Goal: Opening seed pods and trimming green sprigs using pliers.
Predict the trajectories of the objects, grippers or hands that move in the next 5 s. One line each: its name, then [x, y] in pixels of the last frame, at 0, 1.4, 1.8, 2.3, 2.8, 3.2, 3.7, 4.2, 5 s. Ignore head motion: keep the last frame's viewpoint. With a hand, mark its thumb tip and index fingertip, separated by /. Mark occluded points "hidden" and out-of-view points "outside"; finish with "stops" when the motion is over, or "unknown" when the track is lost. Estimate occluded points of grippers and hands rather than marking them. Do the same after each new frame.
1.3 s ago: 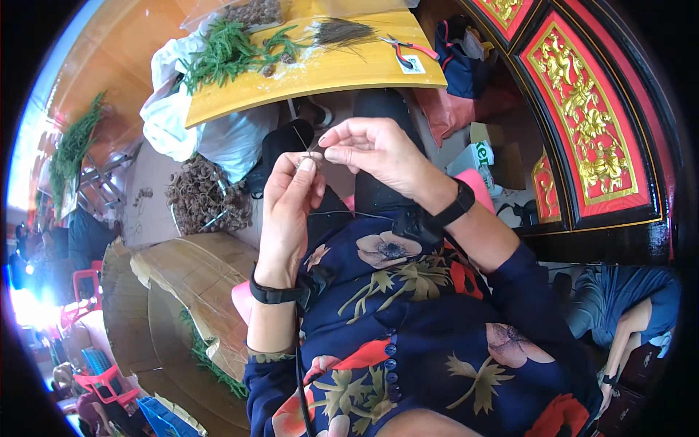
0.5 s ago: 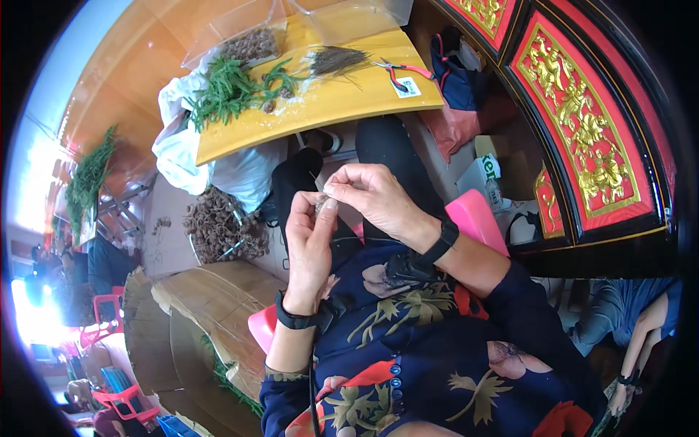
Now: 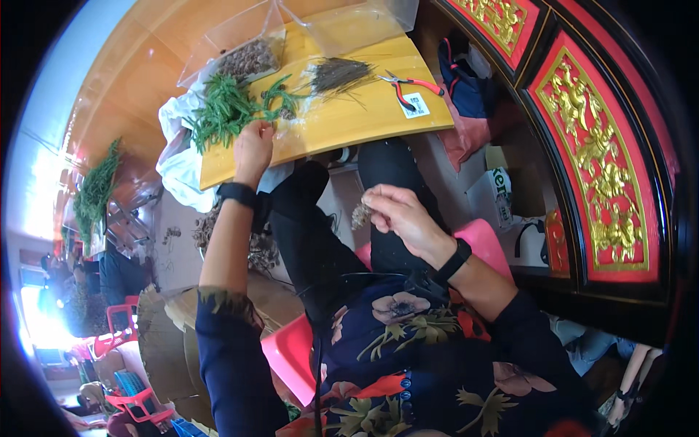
small pine cone with wire: [360, 215] [355, 203] [344, 224] hidden hidden hidden [336, 231] [339, 238] [338, 237]
green pine sprig: [277, 98] [312, 196] [320, 205] [317, 204] [321, 212] [329, 204] [330, 218] [335, 216] [327, 208]
left hand: [270, 130]/[268, 125] [287, 201]/[308, 197] [307, 214]/[319, 210] [303, 217]/[313, 217] [314, 222]/[324, 220] [323, 225]/[329, 227] [301, 227]/[307, 226] [316, 230]/[318, 232] [318, 228]/[317, 221]
right hand: [367, 198]/[365, 206] [364, 175]/[360, 175] [345, 202]/[344, 199] [352, 223]/[358, 221] [348, 226]/[353, 224] [348, 224]/[352, 223] [335, 248]/[336, 199] [344, 235]/[339, 191] [328, 227]/[323, 196]

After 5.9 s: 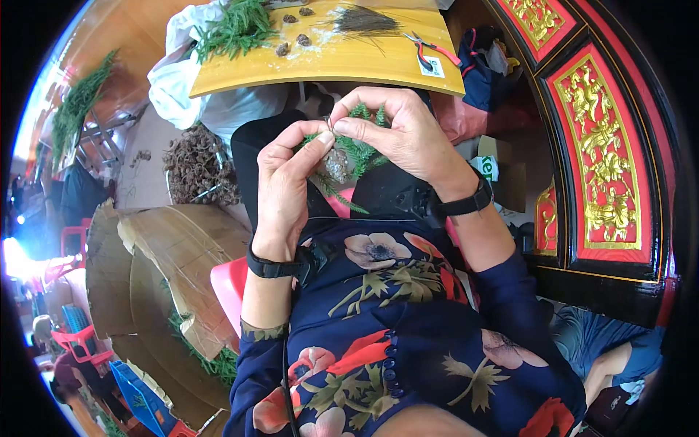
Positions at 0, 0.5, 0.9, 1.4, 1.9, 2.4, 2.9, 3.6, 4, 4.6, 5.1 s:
small pine cone with wire: [335, 167] [328, 182] [326, 183] [330, 166] [323, 156] [322, 156] [315, 163] [304, 175] [286, 202] [276, 207] [266, 207]
green pine sprig: [352, 155] [349, 181] [348, 186] [334, 149] [326, 136] [324, 136] [322, 131] [327, 166] [307, 198] [298, 202] [287, 211]
red and black pliers: [427, 48] [427, 48] [427, 48] [427, 48] [423, 45] [427, 47] [337, 116] [355, 114] [341, 122] [335, 121] [336, 125]
left hand: [326, 135]/[331, 129] [329, 150]/[336, 146] [327, 149]/[333, 145] [327, 142]/[326, 142] [318, 135]/[317, 134] [311, 128]/[314, 127] [308, 130]/[305, 128] [296, 139]/[298, 138] [286, 152]/[295, 154] [278, 162]/[283, 162] [277, 159]/[296, 159]
right hand: [342, 126]/[340, 125] [345, 139]/[334, 137] [343, 142]/[333, 139] [335, 134]/[344, 130] [414, 67]/[430, 57] [425, 55]/[432, 52] [356, 127]/[354, 116] [371, 123]/[357, 105] [355, 131]/[334, 113] [355, 128]/[330, 112] [357, 129]/[326, 114]

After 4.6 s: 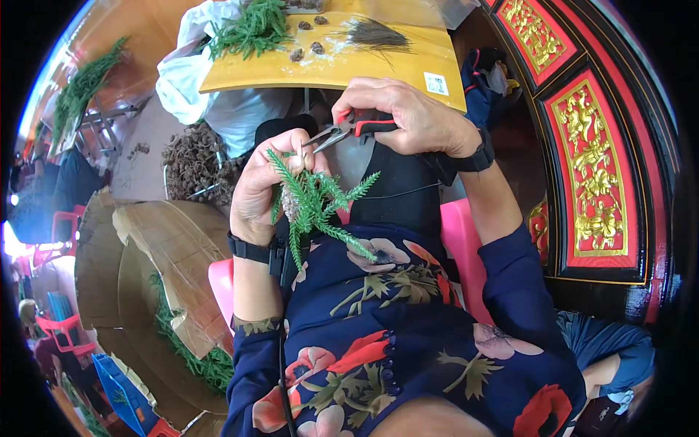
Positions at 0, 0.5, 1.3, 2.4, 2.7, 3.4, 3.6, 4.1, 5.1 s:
small pine cone with wire: [291, 203] [280, 203] [301, 165] [281, 178] [277, 189] [286, 166] [289, 160] [295, 146] hidden
green pine sprig: [312, 200] [300, 208] [316, 155] [304, 182] [299, 192] [317, 141] [305, 128] [309, 134] [320, 132]
red and black pliers: [353, 127] [354, 131] [350, 122] [361, 118] [356, 122] [347, 114] [359, 100] [343, 123] [347, 122]
left hand: [298, 160]/[301, 161] [296, 157]/[312, 159] [295, 132]/[297, 130] [284, 134]/[293, 130] [283, 143]/[294, 135] [306, 133]/[305, 123] [294, 130]/[290, 122] [292, 123]/[289, 115] [301, 124]/[299, 111]
right hand: [367, 136]/[346, 119] [369, 138]/[341, 120] [369, 136]/[358, 120] [366, 132]/[351, 111] [358, 134]/[338, 114] [362, 129]/[358, 118] [357, 122]/[357, 109] [351, 142]/[353, 132] [348, 139]/[356, 132]

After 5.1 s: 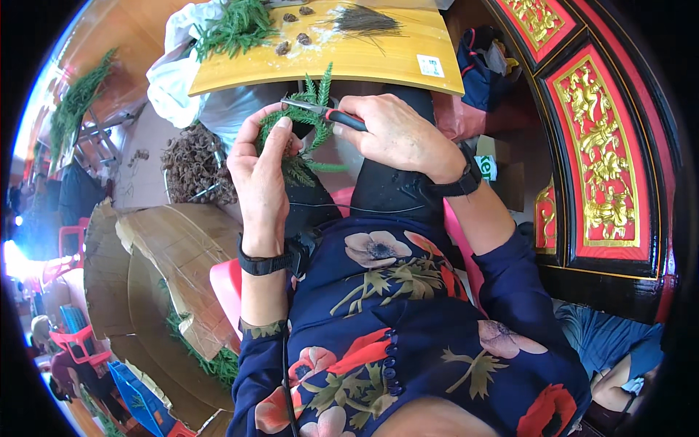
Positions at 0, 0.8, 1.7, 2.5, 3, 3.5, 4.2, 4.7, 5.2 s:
green pine sprig: [307, 126] [301, 125] [285, 125] [289, 123] [290, 126] [292, 130] stops
red and black pliers: [330, 114] [321, 113] [306, 96] [305, 109] [304, 112] [307, 114] [312, 108] [308, 109] [306, 110]
left hand: [286, 119]/[284, 106] [279, 118]/[279, 105] [260, 122]/[259, 110] [264, 121]/[260, 107] [263, 122]/[262, 107] [264, 124]/[263, 110] [262, 125]/[263, 116] stops
right hand: [338, 130]/[347, 122] [333, 129]/[342, 123] [337, 106]/[337, 91] [340, 130]/[328, 114] [335, 131]/[336, 120] [343, 134]/[343, 121] [338, 129]/[329, 121] [333, 131]/[336, 119] [333, 128]/[334, 118]

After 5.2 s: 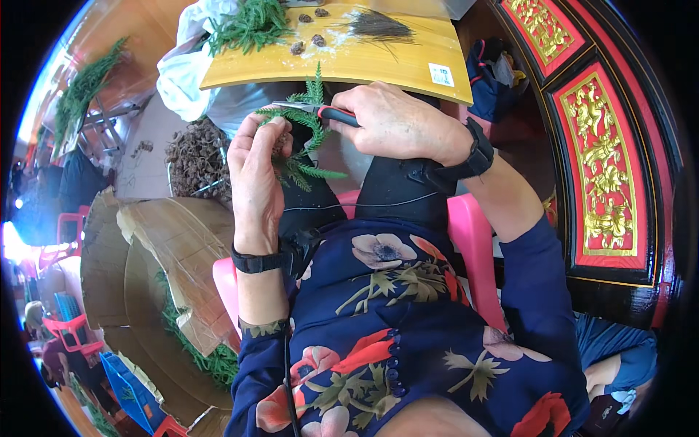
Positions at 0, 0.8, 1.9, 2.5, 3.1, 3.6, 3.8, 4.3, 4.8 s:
small pine cone with wire: [281, 142] [272, 138] [288, 123] outside outside outside outside hidden hidden
green pine sprig: [306, 131] [301, 128] [300, 115] outside outside outside outside outside outside
red and black pliers: [322, 111] [327, 112] [325, 95] outside [424, 41] [431, 38] stops
left hand: [282, 121]/[285, 114] [264, 122]/[257, 102] [291, 126]/[279, 109] [285, 134]/[276, 121] [284, 127]/[284, 120] [283, 134]/[284, 130] [282, 136]/[283, 133] [281, 135]/[282, 131] [300, 89]/[295, 84]
right hand: [346, 130]/[348, 121] [344, 137]/[349, 118] [342, 114]/[352, 103] outside [422, 56]/[431, 45] [428, 17]/[431, 11] outside outside [394, 52]/[401, 53]

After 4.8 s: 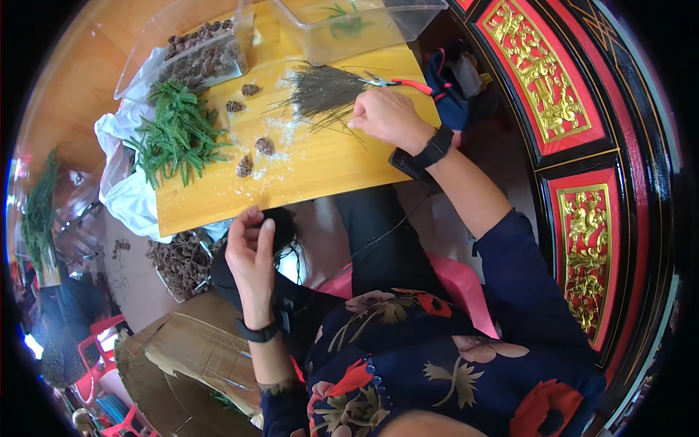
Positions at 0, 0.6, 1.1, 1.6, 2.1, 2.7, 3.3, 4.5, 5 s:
small brown pine cone: [245, 166] [241, 169] [258, 188] [267, 212] [276, 216] [275, 223] [283, 230] [297, 254] [293, 253]
thin brown wire: hidden hidden hidden hidden [296, 226] [295, 226] [293, 228] [294, 246] [290, 244]
left hand: [270, 224]/[260, 213] [246, 172]/[236, 157] [244, 191]/[247, 179] [251, 223]/[255, 201] [267, 229]/[261, 201] [264, 236]/[264, 205] [262, 235]/[272, 211] [276, 251]/[287, 240] [275, 248]/[282, 236]
right hand: [354, 120]/[362, 116] [374, 119]/[375, 119] [371, 113]/[359, 83] [353, 156]/[355, 152] [313, 232]/[312, 227] [313, 232]/[312, 228] [310, 230]/[310, 229] [321, 222]/[314, 211] [314, 221]/[300, 205]

